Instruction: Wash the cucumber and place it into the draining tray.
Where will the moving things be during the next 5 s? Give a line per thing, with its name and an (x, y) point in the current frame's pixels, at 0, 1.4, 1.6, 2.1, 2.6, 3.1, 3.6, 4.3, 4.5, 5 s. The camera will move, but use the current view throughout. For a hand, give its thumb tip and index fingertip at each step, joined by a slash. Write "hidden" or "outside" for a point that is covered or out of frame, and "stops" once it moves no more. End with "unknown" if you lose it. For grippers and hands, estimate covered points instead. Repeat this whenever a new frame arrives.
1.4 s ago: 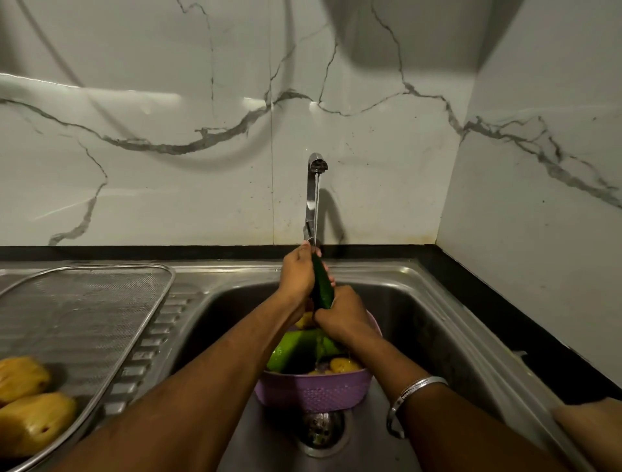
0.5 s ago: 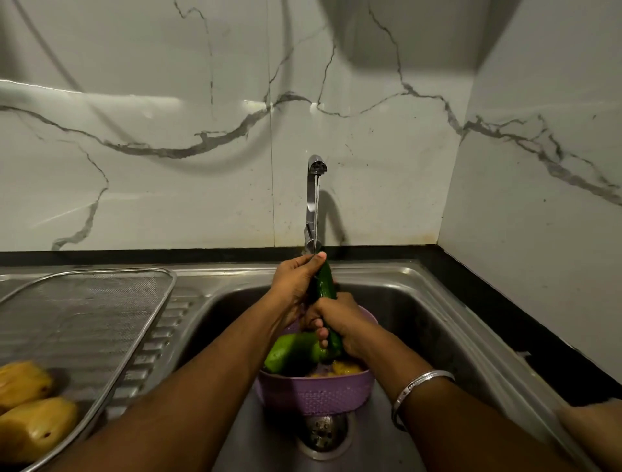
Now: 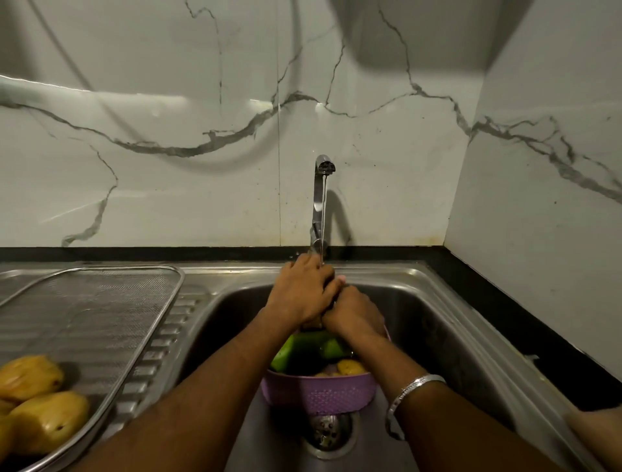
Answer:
dark green cucumber: hidden (313, 306) (312, 294) (330, 313) (319, 301) (319, 291) (330, 311) (114, 358) (118, 360) (111, 364)
left hand: (342, 276)/(332, 276) (297, 299)/(286, 305) (275, 282)/(278, 310) (320, 319)/(309, 319) (308, 310)/(296, 302) (312, 298)/(299, 284) (321, 327)/(314, 304) (132, 338)/(92, 370) (131, 319)/(78, 369) (294, 286)/(278, 283)
right hand: (309, 315)/(329, 300) (316, 337)/(325, 306) (318, 306)/(332, 291) (346, 280)/(351, 307) (338, 272)/(344, 298) (346, 255)/(345, 281) (353, 253)/(343, 289) (329, 282)/(322, 304) (326, 283)/(321, 308) (336, 319)/(346, 335)

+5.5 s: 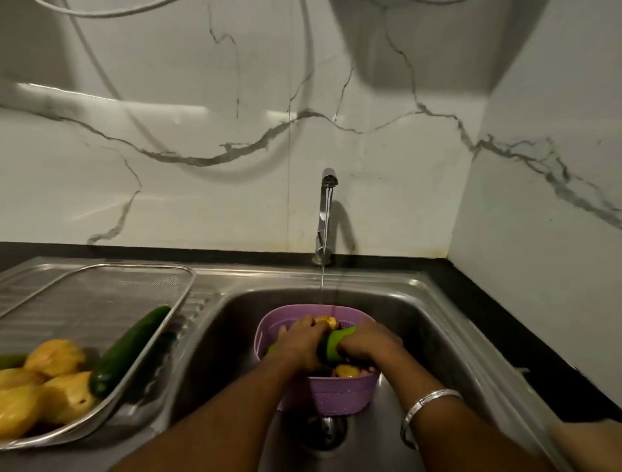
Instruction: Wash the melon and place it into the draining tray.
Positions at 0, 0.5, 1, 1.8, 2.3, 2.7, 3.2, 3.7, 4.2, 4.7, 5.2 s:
long light green melon (bottle gourd): (328, 346) (332, 345) (331, 344) (314, 322) (321, 326) stops
left hand: (330, 374)/(331, 324) (333, 366)/(336, 324) (337, 359)/(339, 322) (341, 303)/(322, 270) (347, 304)/(335, 277) (341, 312)/(328, 281) (344, 312)/(331, 283) (342, 315)/(328, 282) (340, 312)/(328, 282) (341, 309)/(325, 278) (345, 314)/(329, 282)
right hand: (336, 350)/(349, 346) (354, 357)/(378, 323) (356, 360)/(365, 323) (312, 262)/(310, 257) (320, 264)/(325, 260) (320, 261)/(321, 263) (320, 265)/(323, 265) (316, 267)/(318, 269) (313, 273)/(319, 267) (317, 267)/(316, 264) (323, 265)/(322, 268)

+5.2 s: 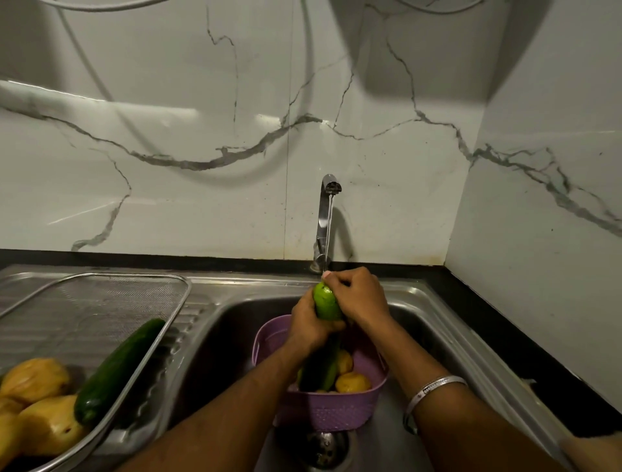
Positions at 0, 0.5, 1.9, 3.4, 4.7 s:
left hand: (347, 324)/(330, 291) (352, 329)/(337, 290) (339, 324)/(329, 297) (329, 297)/(318, 280) (335, 321)/(326, 286)
right hand: (324, 273)/(323, 276) (329, 274)/(335, 277) (321, 275)/(324, 275) (342, 281)/(319, 299) (349, 277)/(324, 306)

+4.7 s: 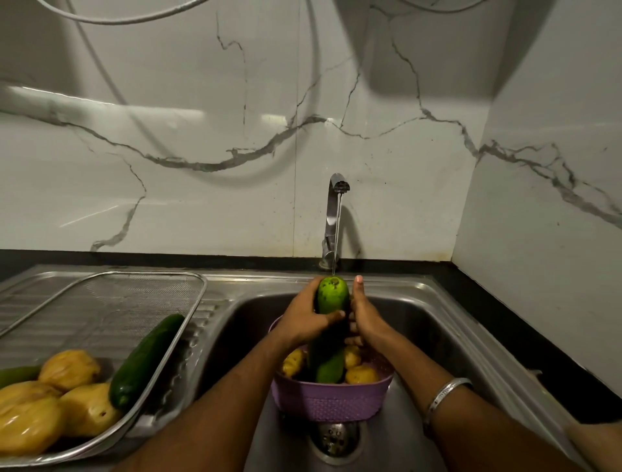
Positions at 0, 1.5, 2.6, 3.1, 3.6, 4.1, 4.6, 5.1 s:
left hand: (344, 316)/(335, 282) (340, 311)/(321, 276) (336, 307)/(316, 281) (328, 305)/(311, 286) (333, 308)/(320, 281) (341, 310)/(321, 281) (330, 307)/(332, 285) (339, 298)/(328, 274)
right hand: (357, 273)/(333, 302) (349, 284)/(323, 312) (349, 282)/(325, 310) (343, 269)/(315, 294) (358, 255)/(322, 275) (351, 268)/(320, 296) (349, 278)/(324, 303) (347, 277)/(325, 294)

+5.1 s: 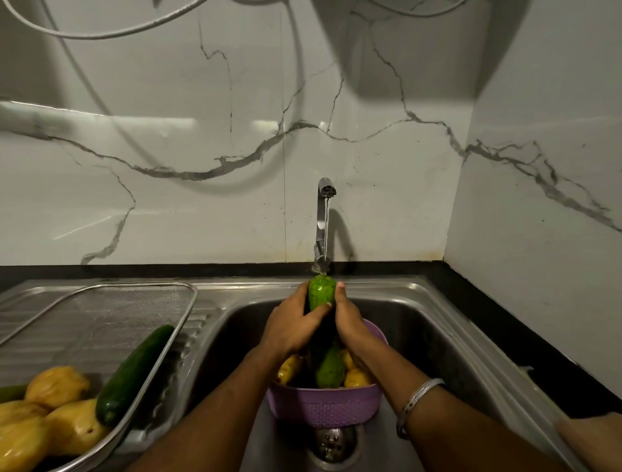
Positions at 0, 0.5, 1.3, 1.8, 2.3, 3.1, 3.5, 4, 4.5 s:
left hand: (330, 303)/(319, 279) (333, 306)/(323, 281) (327, 287)/(314, 281) (309, 274)/(316, 291) (315, 275)/(310, 295) (322, 272)/(335, 275) (329, 273)/(337, 275) (334, 281)/(339, 277) (322, 285)/(322, 272)
right hand: (339, 280)/(317, 299) (336, 268)/(317, 278) (332, 281)/(318, 297) (327, 272)/(318, 283) (329, 279)/(316, 285) (345, 282)/(331, 290) (353, 285)/(340, 292) (342, 285)/(331, 295) (339, 282)/(338, 274)

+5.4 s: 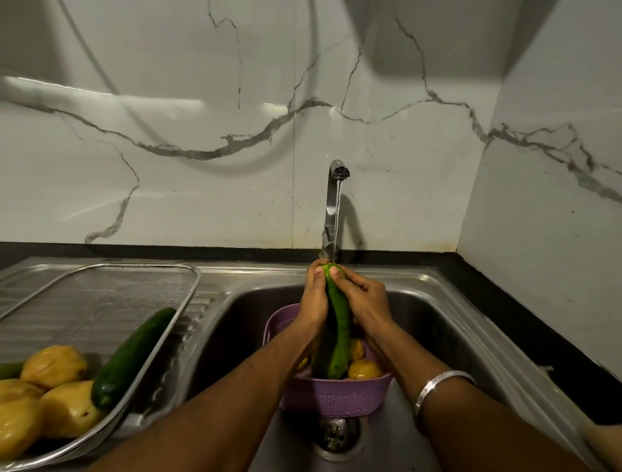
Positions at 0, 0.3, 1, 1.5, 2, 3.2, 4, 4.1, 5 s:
long light green melon (bottle gourd): (333, 322) (329, 320) (327, 320) (327, 323) (330, 322) (321, 322) (343, 326) (346, 328) (334, 310)
left hand: (321, 271)/(333, 265) (311, 266)/(319, 261) (329, 271)/(321, 257) (337, 278)/(315, 256) (328, 266)/(323, 256) (333, 286)/(303, 266) (318, 287)/(314, 310) (326, 287)/(313, 308) (329, 300)/(313, 263)
right hand: (332, 274)/(335, 266) (318, 294)/(330, 265) (321, 296)/(328, 266) (324, 315)/(325, 303) (330, 328)/(332, 311) (326, 342)/(323, 332) (320, 306)/(346, 284) (318, 306)/(353, 275) (324, 337)/(335, 298)

